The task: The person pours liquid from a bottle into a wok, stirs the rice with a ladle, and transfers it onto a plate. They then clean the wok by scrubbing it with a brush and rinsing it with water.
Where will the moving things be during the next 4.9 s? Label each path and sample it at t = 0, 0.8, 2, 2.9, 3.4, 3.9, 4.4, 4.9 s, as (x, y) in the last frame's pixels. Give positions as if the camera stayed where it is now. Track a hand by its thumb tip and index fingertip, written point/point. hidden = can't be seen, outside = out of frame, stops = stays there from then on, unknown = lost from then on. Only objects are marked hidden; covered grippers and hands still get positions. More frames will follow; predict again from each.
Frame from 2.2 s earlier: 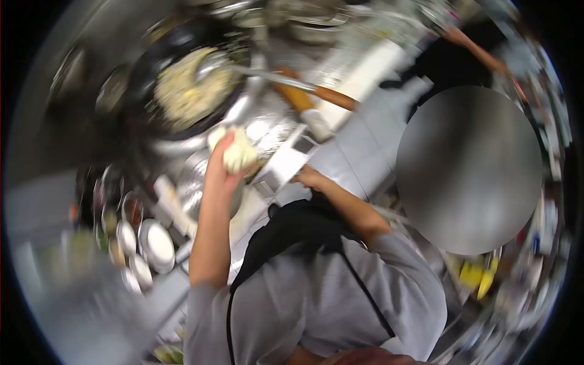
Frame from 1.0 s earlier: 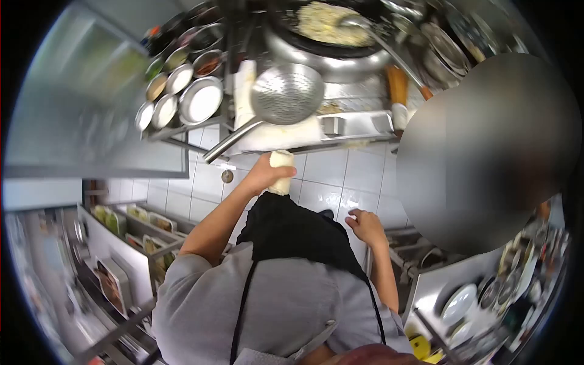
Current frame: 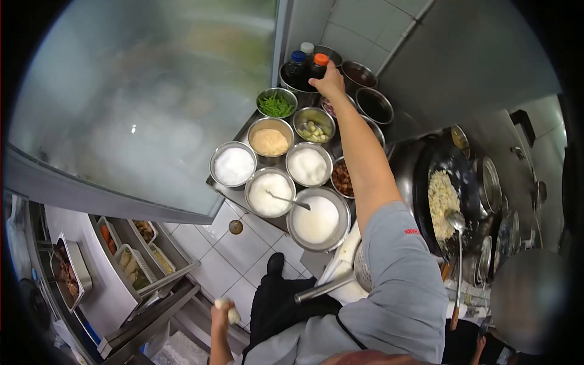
pale yellow folded cloth: (228, 310) (246, 292) (251, 304) (247, 296) (236, 334) (251, 311) (306, 329) (399, 312)
dark sauce bottle with orange cap: (318, 70) (453, 134) (471, 223) (444, 164) (325, 68) (319, 69) stops
steel ladle with wooden handle: (459, 269) (459, 269) (459, 269) (459, 269) (459, 269) (459, 269) (456, 264) (467, 285)
left hand: (232, 303)/(230, 303) (253, 286)/(251, 287) (262, 303)/(256, 302) (255, 296)/(246, 292) (241, 331)/(234, 329) (255, 308)/(256, 308) (309, 333)/(309, 327) (408, 309)/(404, 300)
right hand: (310, 80)/(327, 61) (443, 131)/(466, 107) (467, 236)/(471, 221) (434, 162)/(448, 133) (310, 74)/(333, 59) (391, 149)/(390, 136) (451, 290)/(453, 289) (469, 306)/(474, 294)

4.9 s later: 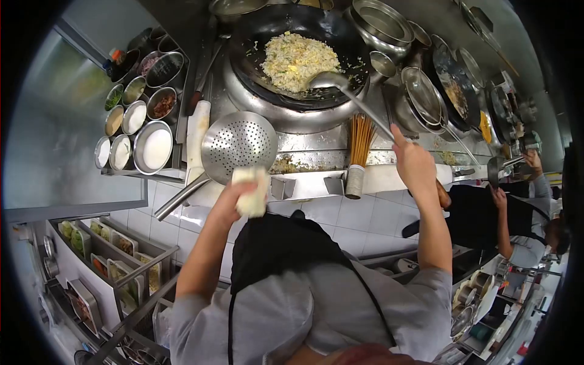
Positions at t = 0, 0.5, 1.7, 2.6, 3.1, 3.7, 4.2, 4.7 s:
pale yellow folded cloth: (251, 192) (298, 106) (290, 114) (290, 129) (291, 100) (289, 102) (296, 104) (296, 156)
steel ladle with wooden handle: (376, 122) (332, 101) (351, 90) (365, 106) (345, 81) (328, 93) (365, 114) (374, 100)
black wok with fried rice: (299, 57) (298, 53) (305, 59) (301, 67) (297, 56) (298, 54) (306, 60) (306, 72)
left hand: (254, 184)/(260, 177) (299, 91)/(305, 97) (294, 109)/(294, 107) (289, 117)/(291, 115) (293, 90)/(295, 93) (292, 89)/(292, 92) (296, 100)/(299, 98) (297, 137)/(298, 134)
right hand: (397, 149)/(395, 128) (355, 129)/(359, 112) (374, 107)/(369, 93) (389, 135)/(387, 117) (356, 95)/(355, 90) (344, 108)/(340, 95) (387, 144)/(384, 124) (390, 119)/(387, 104)

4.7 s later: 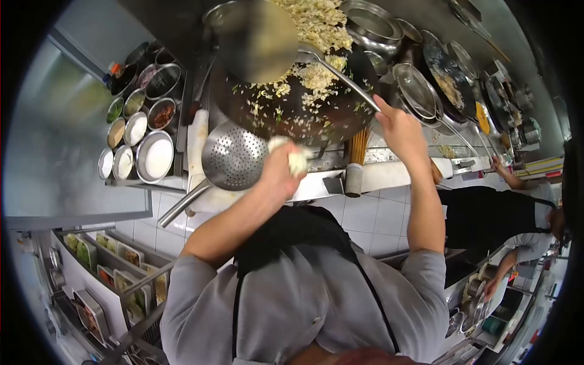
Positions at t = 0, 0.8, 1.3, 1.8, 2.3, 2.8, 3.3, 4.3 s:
pale yellow folded cloth: (292, 157) (289, 111) (277, 106) (290, 132) (299, 110) (298, 118) (302, 122) hidden
steel ladle with wooden handle: (365, 98) (356, 99) (366, 48) (362, 38) (316, 34) (337, 29) (350, 58) (309, 100)
black wok with fried rice: (297, 75) (289, 69) (286, 62) (285, 58) (285, 58) (288, 61) stops
left hand: (292, 138)/(293, 135) (290, 98)/(290, 102) (281, 96)/(278, 97) (304, 131)/(295, 119) (305, 117)/(294, 99) (304, 133)/(301, 110) (304, 136)/(302, 117) (301, 136)/(300, 117)
right hand: (382, 114)/(377, 100) (376, 110)/(371, 96) (404, 56)/(389, 45) (387, 0)/(387, 19) (315, 3)/(327, 16) outside (370, 30)/(374, 49) (312, 145)/(303, 141)

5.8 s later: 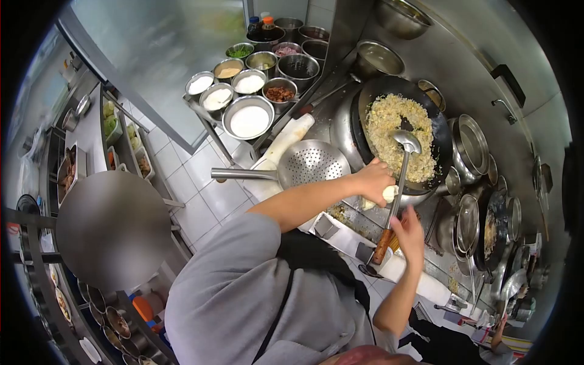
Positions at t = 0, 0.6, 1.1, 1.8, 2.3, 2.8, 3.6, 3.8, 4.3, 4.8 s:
pale yellow folded cloth: (387, 194) (378, 170) (387, 175) (374, 208) (368, 201) (384, 172) (388, 176) (391, 192) (380, 187) (386, 186)
steel ladle with wooden handle: (400, 190) (423, 206) (439, 220) (437, 210) (436, 196) (436, 181) (423, 193) (437, 191) (434, 203) (434, 231)
black wok with fried rice: (404, 135) (404, 135) (408, 146) (412, 157) (409, 150) (406, 140) (405, 140) (410, 151) (418, 154) (410, 155)
left hand: (380, 204)/(387, 187) (385, 158)/(385, 166) (393, 167)/(393, 170) (378, 197)/(380, 197) (373, 194)/(374, 191) (390, 164)/(391, 168) (393, 166)/(394, 169) (396, 182)/(398, 181) (384, 185)/(384, 184) (395, 177)/(394, 179)
right hand: (394, 218)/(408, 206) (423, 240)/(429, 234) (446, 241)/(449, 227) (439, 229)/(444, 216) (435, 217)/(438, 212) (439, 195)/(439, 192) (426, 207)/(429, 202) (439, 211)/(444, 200) (437, 218)/(441, 208) (440, 254)/(444, 237)

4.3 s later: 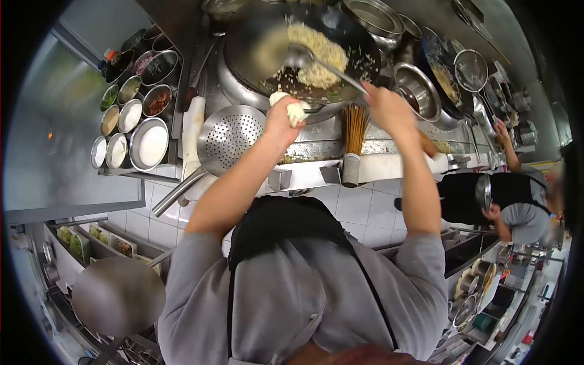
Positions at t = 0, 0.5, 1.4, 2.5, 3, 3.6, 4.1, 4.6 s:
pale yellow folded cloth: (292, 109) (292, 104) (285, 97) (298, 115) (305, 114) stops
steel ladle with wooden handle: (356, 86) (373, 113) (361, 56) (314, 11) (320, 30) (367, 29) (331, 21) (309, 3)
black wok with fried rice: (306, 53) (293, 60) (289, 50) (284, 47) stops
left hand: (294, 104)/(293, 103) (294, 90)/(295, 93) (289, 86)/(288, 88) (301, 128)/(302, 108) (306, 121)/(304, 103) stops
right hand: (371, 98)/(368, 86) (398, 131)/(389, 111) (399, 77)/(380, 56) outside outside/(343, 10) outside outside outside

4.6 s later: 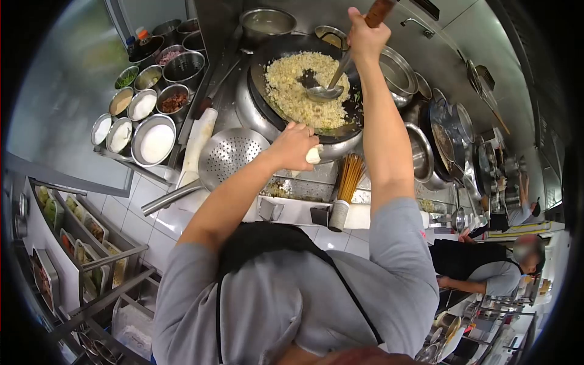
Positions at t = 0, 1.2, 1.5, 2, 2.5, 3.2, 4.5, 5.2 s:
pale yellow folded cloth: (312, 155) (290, 153) (295, 135) (297, 146) (297, 169) (301, 133) stops
steel ladle with wooden handle: (348, 55) (383, 101) (391, 90) (357, 86) (379, 74) (350, 71) (339, 90) (372, 94)
black wok with fried rice: (309, 88) (317, 89) (314, 89) (314, 99) (321, 98) (308, 86) (308, 88) (311, 89)
left hand: (309, 165)/(313, 146) (299, 138)/(296, 141) (300, 120)/(303, 128) (300, 138)/(303, 137) (301, 160)/(303, 158) (305, 124)/(305, 127) (303, 124)/(305, 127) (305, 120)/(304, 121)
right hand: (352, 11)/(359, 25) (410, 70)/(408, 86) (429, 59)/(424, 68) (413, 36)/(410, 53) (414, 25)/(417, 41) (361, 31)/(366, 50) (354, 68)/(357, 86) (402, 76)/(398, 89)

